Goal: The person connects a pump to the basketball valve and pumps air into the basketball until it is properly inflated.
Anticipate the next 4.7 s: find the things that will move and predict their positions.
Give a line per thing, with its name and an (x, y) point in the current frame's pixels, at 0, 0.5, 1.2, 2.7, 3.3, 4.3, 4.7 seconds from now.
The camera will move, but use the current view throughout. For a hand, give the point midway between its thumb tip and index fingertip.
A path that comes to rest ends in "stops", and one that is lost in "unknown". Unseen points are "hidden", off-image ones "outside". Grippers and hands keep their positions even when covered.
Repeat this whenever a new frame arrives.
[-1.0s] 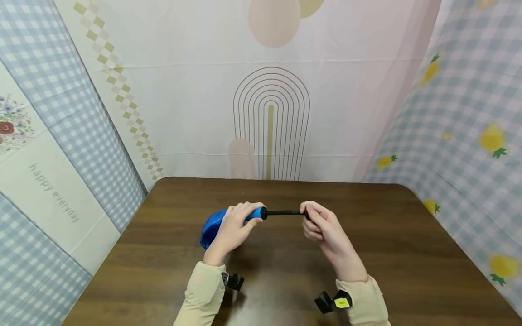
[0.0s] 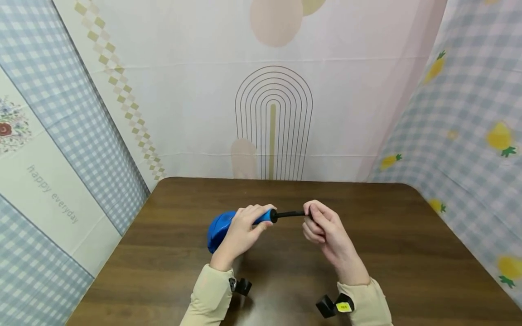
small blue basketball: (222, 232) (214, 232) (221, 232) (224, 234) (230, 238) (231, 237) (222, 232)
blue and black hand pump: (266, 216) (255, 218) (267, 222) (271, 224) (273, 227) (276, 224) (260, 216)
left hand: (277, 216) (268, 217) (276, 220) (280, 222) (284, 224) (288, 222) (273, 215)
right hand: (309, 212) (305, 218) (297, 220) (287, 222) (296, 218) (292, 220) (307, 216)

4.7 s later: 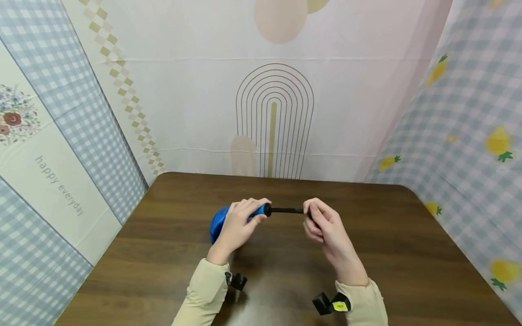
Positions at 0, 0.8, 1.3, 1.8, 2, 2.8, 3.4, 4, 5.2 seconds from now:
small blue basketball: (223, 225) (233, 228) (237, 230) (229, 227) (233, 229) (243, 231) (245, 239) (244, 238) (252, 242)
blue and black hand pump: (260, 210) (261, 211) (268, 216) (271, 218) (274, 220) (279, 222) (264, 218) (270, 221) (272, 223)
left hand: (273, 210) (274, 210) (278, 214) (281, 215) (287, 219) (291, 220) (275, 215) (279, 216) (281, 226)
right hand: (307, 209) (307, 211) (295, 215) (291, 214) (290, 216) (296, 215) (299, 215) (283, 217) (290, 223)

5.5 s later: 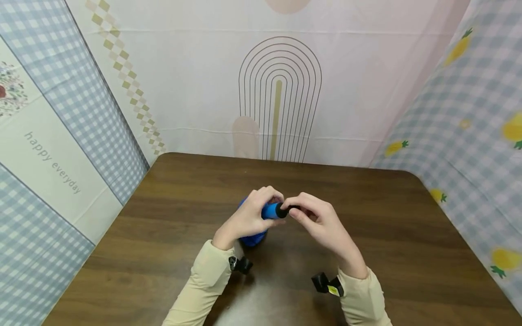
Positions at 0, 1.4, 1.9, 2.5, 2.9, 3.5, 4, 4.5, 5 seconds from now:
small blue basketball: (254, 228) (234, 203) (234, 207) (237, 208) (235, 209) (237, 208) (239, 210) (234, 206) (236, 214)
blue and black hand pump: (272, 211) (269, 198) (272, 199) (277, 203) (274, 203) (272, 201) (274, 206) (258, 195) (269, 200)
left hand: (286, 215) (283, 203) (284, 204) (290, 204) (287, 204) (287, 204) (288, 208) (271, 198) (281, 201)
right hand: (288, 210) (297, 196) (299, 195) (293, 196) (296, 195) (299, 195) (294, 194) (297, 199) (288, 198)

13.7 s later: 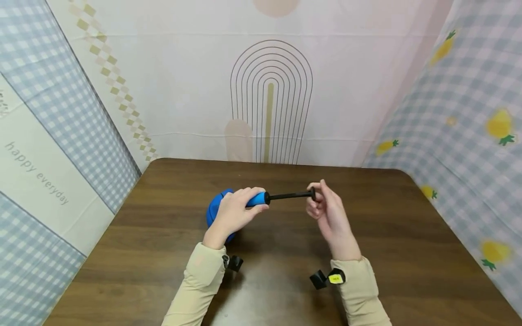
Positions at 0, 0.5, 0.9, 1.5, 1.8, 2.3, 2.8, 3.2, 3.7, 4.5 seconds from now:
small blue basketball: (221, 213) (227, 213) (226, 213) (223, 213) (227, 213) (228, 215) (226, 219) (231, 215) (228, 213) (235, 215)
blue and black hand pump: (259, 199) (268, 204) (268, 204) (263, 201) (272, 206) (271, 205) (265, 200) (273, 204) (272, 204) (268, 205)
left hand: (270, 199) (279, 203) (281, 203) (275, 202) (282, 205) (283, 204) (278, 201) (283, 203) stops
right hand: (313, 186) (303, 192) (303, 194) (309, 193) (291, 199) (302, 196) (320, 190) (298, 198) (291, 199) (286, 201)

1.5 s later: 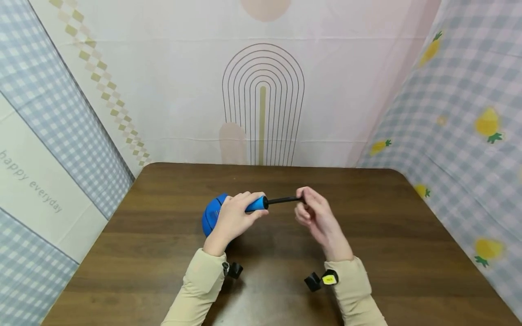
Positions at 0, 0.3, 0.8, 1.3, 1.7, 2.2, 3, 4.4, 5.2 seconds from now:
small blue basketball: (217, 216) (220, 217) (221, 218) (219, 222) (225, 218) (222, 216) (228, 218) (231, 221) (232, 221)
blue and black hand pump: (257, 204) (265, 208) (265, 207) (258, 202) (266, 206) (265, 206) (262, 207) (265, 210) (268, 210)
left hand: (269, 204) (276, 207) (277, 206) (272, 203) (277, 205) (277, 205) (276, 206) (281, 209) (283, 208)
right hand: (302, 194) (285, 200) (294, 198) (312, 192) (290, 199) (283, 201) (279, 203) (290, 201) (286, 203)

